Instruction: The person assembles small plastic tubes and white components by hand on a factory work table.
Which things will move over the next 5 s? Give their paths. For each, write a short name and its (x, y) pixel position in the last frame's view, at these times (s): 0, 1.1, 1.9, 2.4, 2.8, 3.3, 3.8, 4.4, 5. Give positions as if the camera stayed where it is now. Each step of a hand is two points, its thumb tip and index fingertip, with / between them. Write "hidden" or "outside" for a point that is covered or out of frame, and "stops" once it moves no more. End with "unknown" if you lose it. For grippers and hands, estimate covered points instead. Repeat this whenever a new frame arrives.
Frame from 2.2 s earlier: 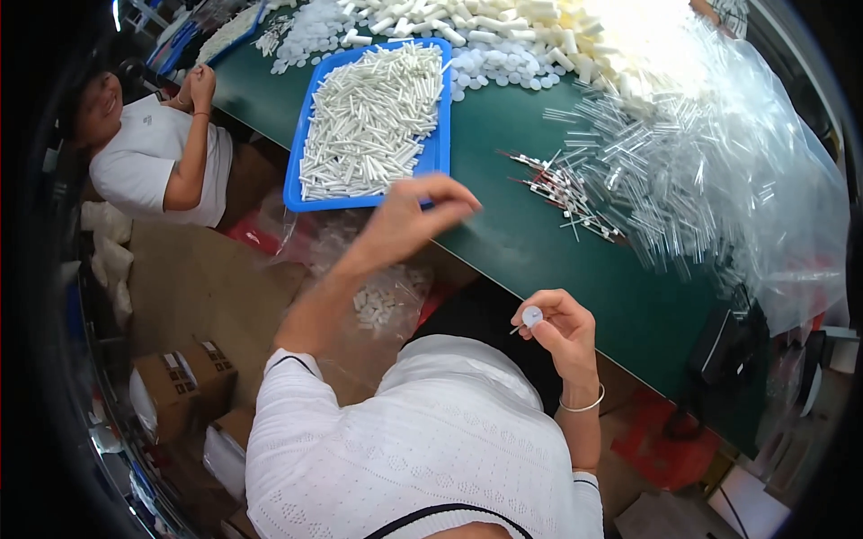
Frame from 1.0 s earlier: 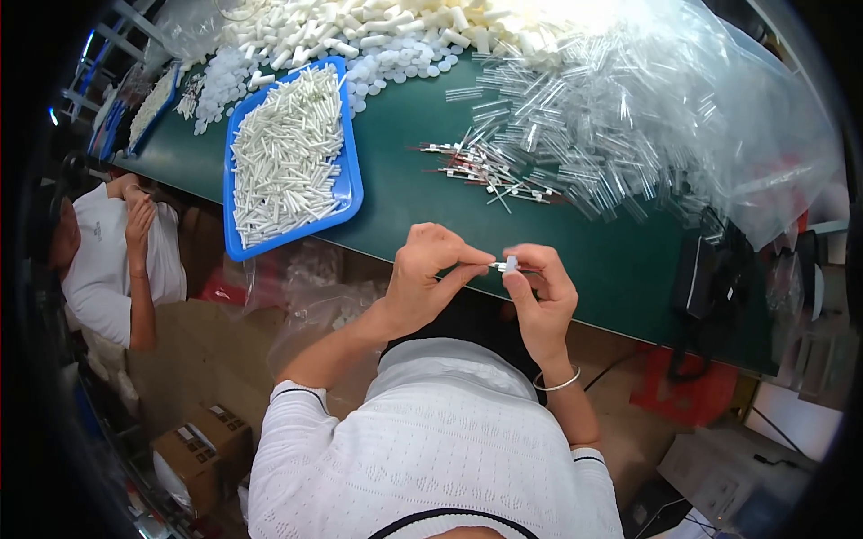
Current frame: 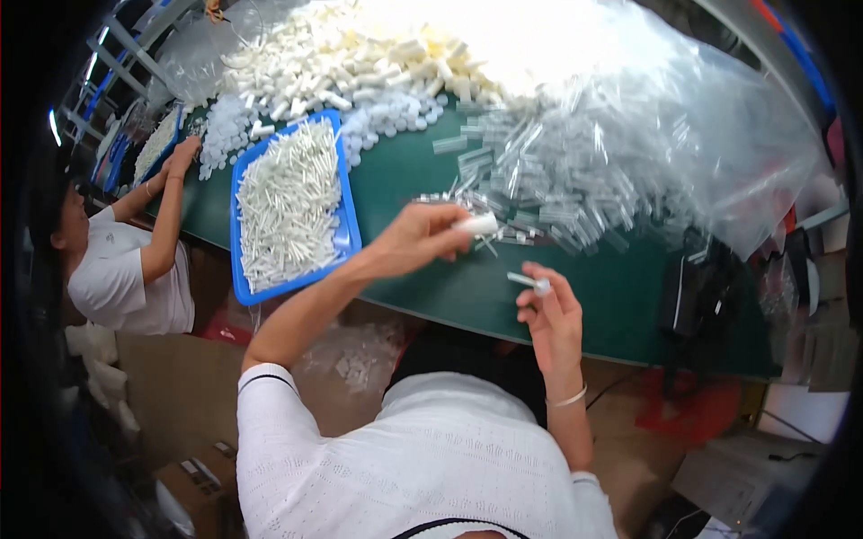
round translucent cap: (542, 286) (493, 314) hidden hidden (505, 359) (523, 360) (539, 349) (529, 348) (504, 354)
white foam cylinder: (476, 225) (472, 309) (530, 313) (496, 346) (492, 358) (511, 376) (530, 364) (522, 368) (499, 376)
clear plastic tube: hidden hidden (502, 307) (480, 343) (490, 358) (511, 376) (530, 364) (522, 368) (499, 376)
left hand: (469, 222)/(466, 230) (465, 318)/(469, 298) (490, 310)/(506, 291) (489, 354)/(499, 336) (490, 353)/(491, 364) (517, 370)/(517, 368) (533, 345)/(544, 352) (524, 348)/(533, 358) (502, 370)/(513, 364)
right hand: (545, 289)/(535, 273) (490, 327)/(492, 305) (539, 320)/(537, 304) (510, 354)/(511, 335) (509, 363)/(511, 356) (535, 372)/(530, 371) (545, 354)/(522, 364) (527, 373)/(524, 368) (498, 392)/(514, 352)

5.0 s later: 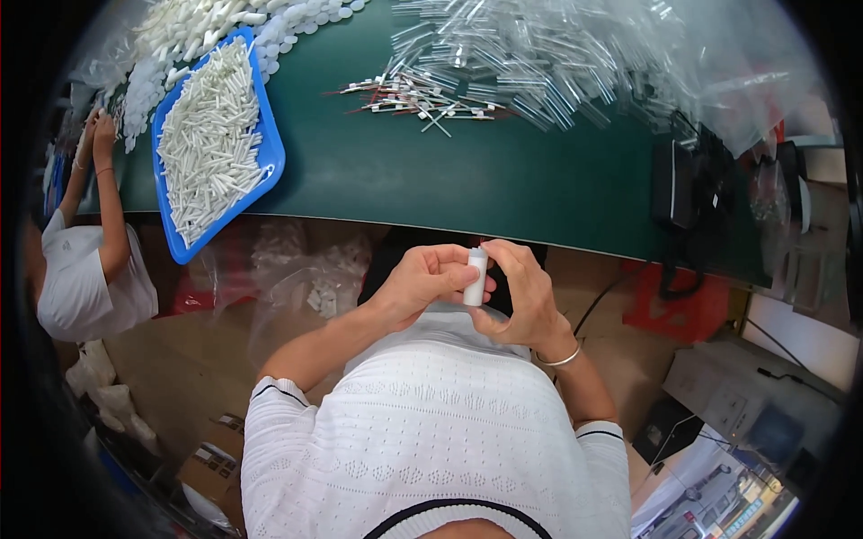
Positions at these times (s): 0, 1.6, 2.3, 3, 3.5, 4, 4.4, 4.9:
round translucent cap: hidden hidden (437, 186) (439, 207) (439, 219) (435, 236) (440, 226) (464, 171)
thin rod with red wires: hidden (453, 162) (469, 208) (466, 220) (452, 222) (447, 232) (443, 240) (443, 179)
left hand: (477, 272)/(489, 265) (358, 15)/(350, 8) (421, 187)/(437, 169) (426, 209)/(439, 186) (433, 231)/(435, 205) (313, 191)/(313, 177) (261, 175)/(254, 171) (335, 166)/(338, 148)
right hand: (477, 300)/(488, 249) (461, 166)/(457, 169) (481, 213)/(486, 218) (471, 222)/(476, 224) (443, 222)/(444, 218) (436, 243)/(416, 234) (443, 234)/(428, 215) (470, 178)/(455, 151)

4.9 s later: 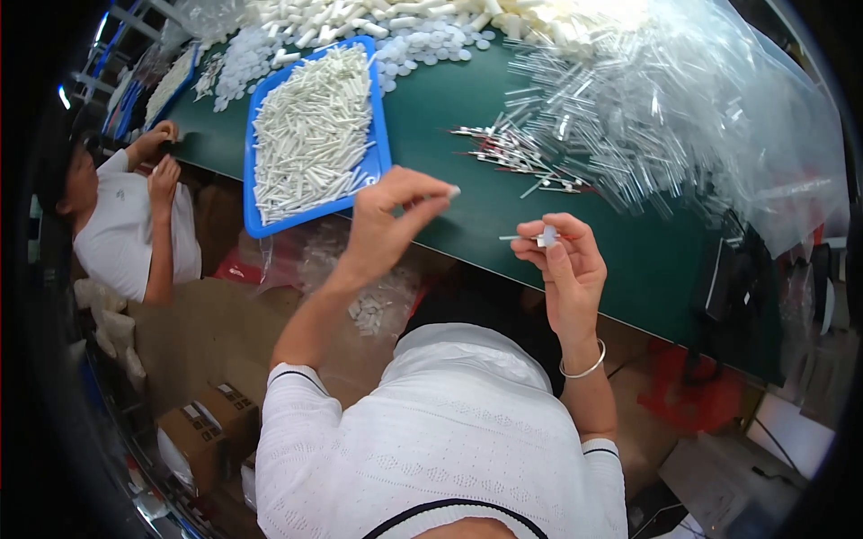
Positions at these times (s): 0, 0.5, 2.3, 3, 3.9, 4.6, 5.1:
round translucent cap: (549, 236) (542, 256) (570, 263) (553, 277) hidden hidden (540, 324)
thin rod with red wires: (530, 239) (531, 257) (560, 263) hidden hidden hidden hidden
thin white sleeve: (453, 193) (521, 253) (547, 257) hidden hidden hidden hidden
white foam cylinder: hidden hidden (532, 260) (529, 270) (584, 264) (540, 297) (530, 322)
clear plastic tube: hidden hidden hidden hidden (520, 150) (523, 290) (528, 321)
left hand: (435, 200)/(442, 185) (506, 253)/(514, 247) (525, 263)/(530, 249) (521, 275)/(534, 253) (521, 162)/(509, 146) (528, 300)/(541, 285) (531, 317)/(519, 331)
right hand: (554, 243)/(544, 217) (544, 261)/(542, 248) (585, 263)/(566, 248) (551, 286)/(551, 264) (585, 276)/(589, 254) (553, 304)/(556, 285) (544, 326)/(548, 322)

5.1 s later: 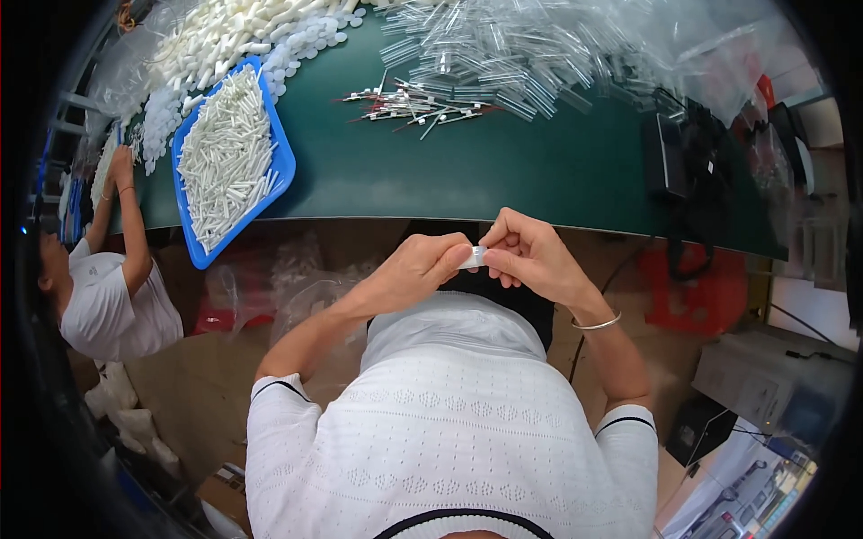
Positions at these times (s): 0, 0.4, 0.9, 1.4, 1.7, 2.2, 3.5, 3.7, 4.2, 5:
round translucent cap: (483, 256) (512, 238) (518, 234) (508, 233) (505, 233) (484, 230) hidden hidden hidden hidden
white foam cylinder: (471, 257) (503, 259) (514, 253) (508, 253) (502, 255) (483, 256) hidden hidden hidden hidden
clear plastic tube: (469, 257) (503, 259) (514, 253) (508, 253) (502, 255) (483, 256) hidden hidden hidden hidden
thin rod with red wires: hidden hidden hidden hidden hidden hidden (473, 181) (470, 183) (469, 174) (461, 199)
left hand: (469, 251)/(466, 272) (508, 245)/(510, 246) (512, 230)/(525, 237) (500, 227)/(512, 236) (496, 231)/(505, 245) (476, 232)/(495, 241) (457, 183)/(466, 163) (455, 186)/(457, 172) (344, 49)/(344, 43) (413, 182)/(432, 168)
right hand: (486, 256)/(490, 252) (520, 258)/(503, 253) (524, 241)/(505, 258) (521, 242)/(502, 262) (516, 237)/(497, 265) (484, 285)/(496, 229) (492, 198)/(494, 189) (486, 193)/(486, 181) (473, 177)/(473, 179) (470, 202)/(475, 207)

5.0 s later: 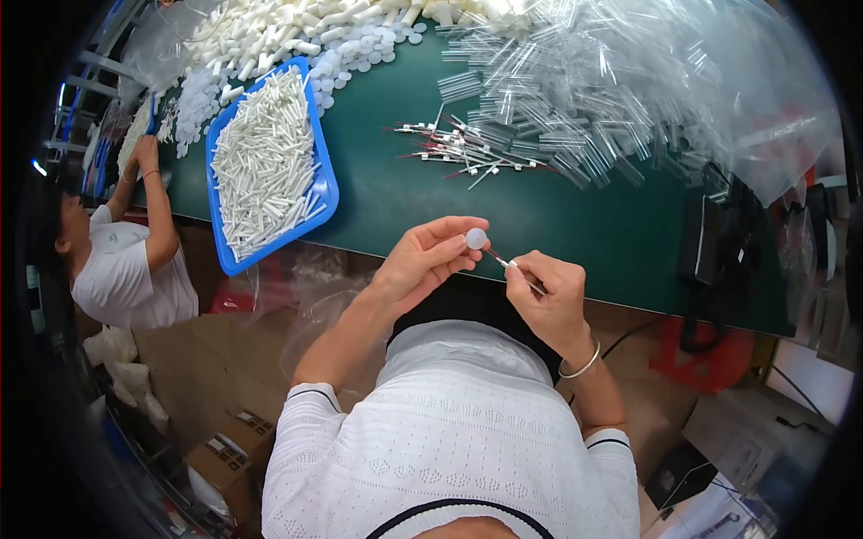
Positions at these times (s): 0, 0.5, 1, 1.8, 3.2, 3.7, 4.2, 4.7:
thin rod with red wires: (504, 263) (499, 265) (491, 266) (494, 240) (508, 227) (551, 221) (518, 247) hidden
round translucent cap: (476, 239) (483, 257) (478, 264) (512, 230) (517, 225) (560, 221) (528, 245) (520, 257)
thin white sleeve: hidden hidden hidden (360, 180) (488, 224) (534, 216) (500, 246) hidden
white foam cylinder: hidden hidden hidden hidden hidden (460, 95) (496, 253) (492, 255)
left hand: (461, 238)/(481, 223) (469, 256)/(484, 240) (475, 277)/(481, 252) (354, 192)/(350, 184) (436, 17)/(433, 15) (438, 84)/(440, 79) (485, 261)/(498, 244) (473, 262)/(484, 243)
right hand: (513, 268)/(517, 273) (502, 272)/(506, 274) (485, 270)/(481, 264) (515, 236)/(505, 218) (513, 235)/(513, 215) (556, 225)/(547, 209) (538, 247)/(525, 231) (514, 264)/(514, 247)

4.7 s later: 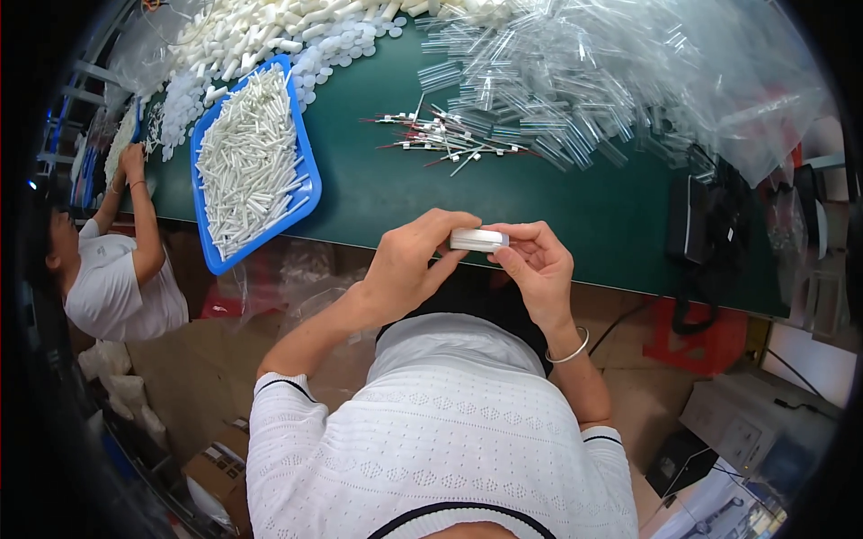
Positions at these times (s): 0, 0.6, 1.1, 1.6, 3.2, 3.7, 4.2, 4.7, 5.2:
round translucent cap: (504, 241) hidden hidden hidden (532, 273) (533, 277) (533, 273) (522, 271) (517, 272)
white foam cylinder: (476, 240) (492, 231) (518, 221) (483, 271) (525, 296) (529, 300) (530, 294) (512, 293) (516, 297)
clear plastic tube: hidden hidden (466, 217) (463, 268) (525, 296) (529, 300) (530, 294) (512, 293) (516, 297)
left hand: (458, 248)/(468, 228) (438, 88)/(431, 83) (456, 222)/(469, 200) (472, 282)/(479, 262) (526, 277)/(537, 288) (528, 272)/(540, 281) (527, 268)/(540, 275) (521, 265)/(527, 272) (508, 277)/(522, 274)
right hand: (499, 248)/(499, 231) (498, 241)/(501, 223) (522, 233)/(522, 213) (491, 283)/(493, 259) (540, 286)/(512, 308) (546, 287)/(522, 302) (544, 280)/(519, 293) (526, 282)/(504, 301) (522, 311)/(520, 298)

